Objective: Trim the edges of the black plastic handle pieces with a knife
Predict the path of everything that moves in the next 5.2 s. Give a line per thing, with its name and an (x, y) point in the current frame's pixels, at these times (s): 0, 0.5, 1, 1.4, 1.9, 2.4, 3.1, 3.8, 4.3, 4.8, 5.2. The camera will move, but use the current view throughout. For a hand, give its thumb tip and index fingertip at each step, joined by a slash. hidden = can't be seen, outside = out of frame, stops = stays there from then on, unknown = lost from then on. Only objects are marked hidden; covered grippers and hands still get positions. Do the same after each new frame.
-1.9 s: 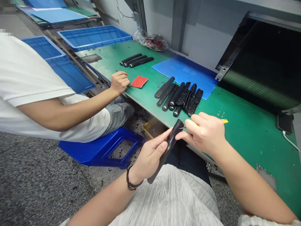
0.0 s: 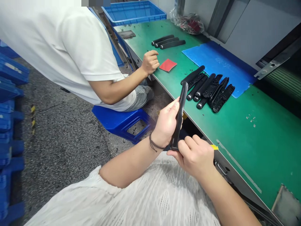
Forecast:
black plastic handle piece: (179, 117) (164, 117) (166, 119) (159, 119) (178, 128) (178, 145) (184, 144) (181, 147) (185, 155) (186, 154) (185, 149)
yellow utility knife: (198, 148) (189, 142) (182, 139) (184, 130) (188, 149) (195, 156) (212, 148) (209, 144) (219, 145) (230, 147) (213, 149)
left hand: (179, 101)/(184, 98) (164, 105)/(165, 110) (164, 108)/(165, 111) (158, 108)/(159, 110) (172, 114)/(170, 114) (182, 136)/(177, 145) (183, 135)/(179, 144) (188, 130)/(186, 145) (194, 138)/(187, 155) (193, 133)/(189, 151) (194, 124)/(188, 141)
right hand: (167, 151)/(184, 153) (188, 138)/(181, 127) (174, 139)/(177, 127) (179, 130)/(183, 124) (178, 143)/(179, 144) (196, 152)/(187, 152) (178, 155)/(193, 156) (200, 140)/(201, 142) (194, 141)/(208, 147) (196, 140)/(207, 146) (185, 148)/(196, 151)

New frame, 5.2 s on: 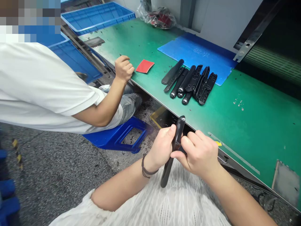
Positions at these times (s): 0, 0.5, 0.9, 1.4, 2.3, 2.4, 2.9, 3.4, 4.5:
black plastic handle piece: (173, 151) (173, 145) (167, 137) (159, 129) (150, 130) (151, 129) (158, 128) (166, 143) (172, 148)
yellow utility knife: (202, 144) (196, 150) (190, 152) (188, 154) (176, 128) (175, 129) (173, 142) (183, 144) (198, 151)
left hand: (176, 123)/(176, 141) (173, 117)/(176, 136) (165, 106)/(168, 126) (149, 105)/(157, 115) (140, 116)/(145, 121) (140, 116)/(145, 121) (145, 115)/(152, 119) (168, 138)/(164, 144) (169, 144)/(166, 148)
right hand: (171, 151)/(186, 149) (170, 156)/(182, 154) (160, 168)/(177, 161) (157, 162)/(174, 162) (174, 134)/(175, 119) (173, 135)/(176, 118) (163, 142)/(166, 145) (182, 146)/(176, 144) (168, 162)/(183, 164)

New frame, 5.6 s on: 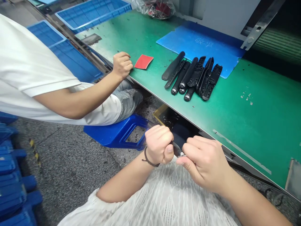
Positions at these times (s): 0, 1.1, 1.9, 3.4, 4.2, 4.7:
black plastic handle piece: (175, 148) (175, 164) (179, 151) (185, 148) (175, 151) (175, 148)
yellow utility knife: (198, 154) (218, 142) (201, 147) (222, 146) (207, 135) (202, 129)
left hand: (172, 147)/(170, 148) (191, 151)/(174, 166) (183, 139)/(176, 156) (187, 135)/(176, 153) (187, 138)/(177, 148) (190, 132)/(181, 148)
right hand: (177, 161)/(192, 163) (185, 156)/(203, 155) (180, 169)/(192, 154) (183, 156)/(203, 154) (198, 136)/(194, 128) (189, 135)/(187, 136)

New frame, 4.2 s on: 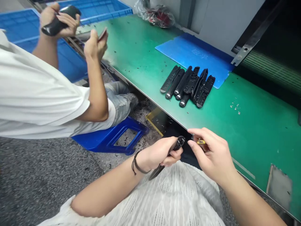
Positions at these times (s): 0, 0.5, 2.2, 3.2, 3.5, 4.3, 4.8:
black plastic handle piece: (167, 157) (168, 155) (162, 77) stops
black plastic handle piece: hidden hidden outside (147, 130) (136, 122) (139, 118) (142, 121)
yellow utility knife: (199, 142) (195, 136) hidden (222, 187) (162, 169) (166, 139) (175, 130)
left hand: (180, 144)/(171, 154) (184, 138)/(175, 154) (204, 119)/(217, 99) (142, 120)/(154, 143) (130, 114)/(138, 124) (129, 123)/(149, 126) (138, 121)/(150, 118)
right hand: (191, 142)/(187, 135) (183, 142)/(181, 142) outside (185, 154)/(184, 139) (152, 155)/(148, 152) (155, 133)/(150, 131) (162, 130)/(166, 126)

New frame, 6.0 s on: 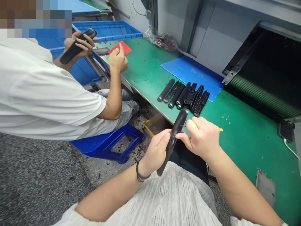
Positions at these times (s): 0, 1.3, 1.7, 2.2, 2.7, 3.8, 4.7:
black plastic handle piece: (173, 141) (174, 135) (168, 129) (153, 128) (149, 128) (165, 157) (168, 155)
yellow utility knife: (205, 128) (194, 144) (187, 151) (181, 152) (171, 143) (191, 153) (188, 143)
left hand: (170, 132)/(175, 140) (172, 123)/(176, 136) (165, 117)/(170, 126) (149, 120)/(155, 122) (144, 122)/(149, 124) (170, 150)/(163, 154) (171, 139)/(172, 151)
right hand: (174, 134)/(190, 133) (167, 149)/(181, 150) (155, 172)/(174, 161) (155, 160)/(167, 157) (157, 150)/(163, 138) (161, 169)/(177, 164) (185, 144)/(182, 142)

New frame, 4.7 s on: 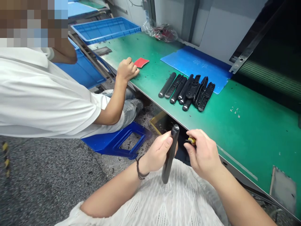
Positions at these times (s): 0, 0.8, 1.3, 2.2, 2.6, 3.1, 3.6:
black plastic handle piece: (170, 154) (173, 156) (172, 151) (168, 138) (165, 132) (154, 129) (148, 130)
yellow utility knife: (191, 140) (211, 138) (198, 146) (191, 154) (190, 158) (178, 149) (173, 136)
left hand: (172, 136)/(175, 148) (175, 141)/(177, 154) (171, 129)/(172, 145) (164, 109)/(168, 129) (158, 102)/(167, 119) (145, 105)/(153, 117) (141, 123)/(148, 132)
right hand: (188, 141)/(185, 139) (176, 145)/(193, 144) (168, 158)/(183, 151) (164, 166)/(179, 162) (160, 174)/(177, 168) (169, 155)/(173, 147) (169, 139)/(171, 135)

